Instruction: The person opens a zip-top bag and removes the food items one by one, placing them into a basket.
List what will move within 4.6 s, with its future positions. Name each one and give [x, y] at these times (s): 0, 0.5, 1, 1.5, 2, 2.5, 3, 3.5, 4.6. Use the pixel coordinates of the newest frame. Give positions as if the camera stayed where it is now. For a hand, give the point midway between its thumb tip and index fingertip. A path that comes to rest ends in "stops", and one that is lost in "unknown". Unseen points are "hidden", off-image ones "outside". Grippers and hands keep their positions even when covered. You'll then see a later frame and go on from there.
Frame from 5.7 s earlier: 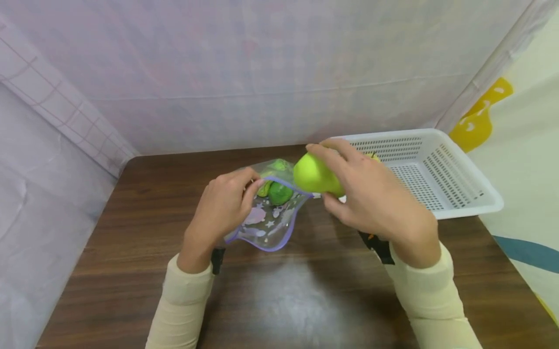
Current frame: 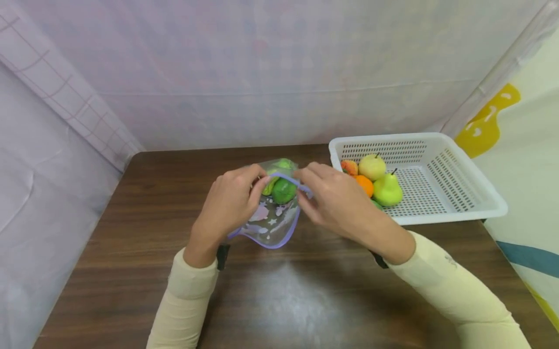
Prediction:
clear zip-top bag with purple zipper: [273, 206] [277, 198] stops
left hand: [266, 181] [267, 182] [271, 184] [272, 187] stops
right hand: [293, 185] [268, 207] [266, 201] [273, 203] [278, 203] [280, 201] [281, 202] [280, 195] [271, 204]

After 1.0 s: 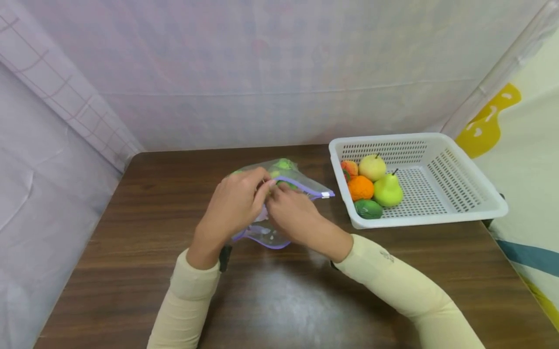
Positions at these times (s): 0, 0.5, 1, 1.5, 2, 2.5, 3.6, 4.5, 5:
right hand: [266, 202] [273, 203] [277, 204] [279, 202] [280, 202] [280, 195] [271, 205] [271, 211] [271, 219]

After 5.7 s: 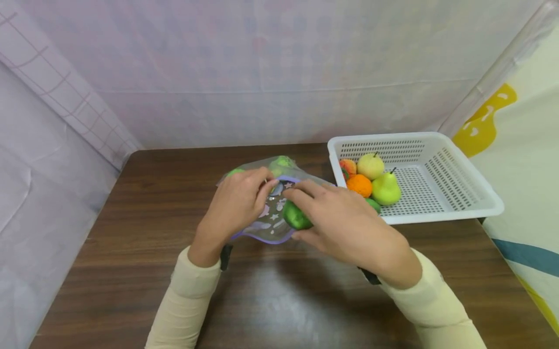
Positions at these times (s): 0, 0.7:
glossy dark green fruit: [298, 214] [325, 192]
right hand: [287, 217] [311, 193]

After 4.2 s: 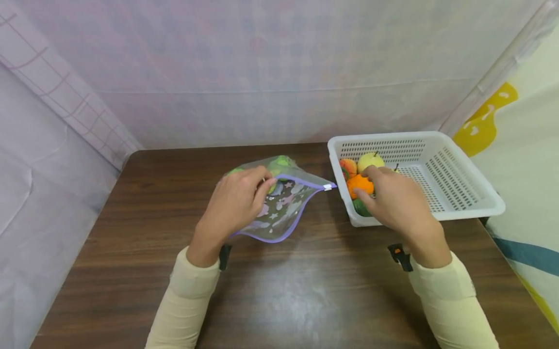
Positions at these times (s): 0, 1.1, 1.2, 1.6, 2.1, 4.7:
light green chayote: [238, 173] hidden hidden hidden hidden [264, 208]
right hand: [358, 186] [263, 210] [262, 208] [262, 200] unknown

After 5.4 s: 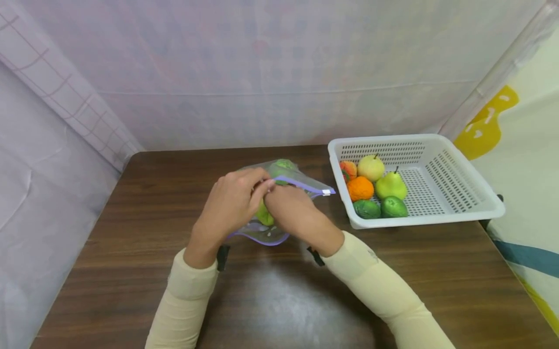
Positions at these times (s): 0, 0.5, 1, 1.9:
light green chayote: [266, 213] [271, 214] [277, 216] [328, 168]
right hand: [270, 202] [283, 214] [290, 214] [336, 167]

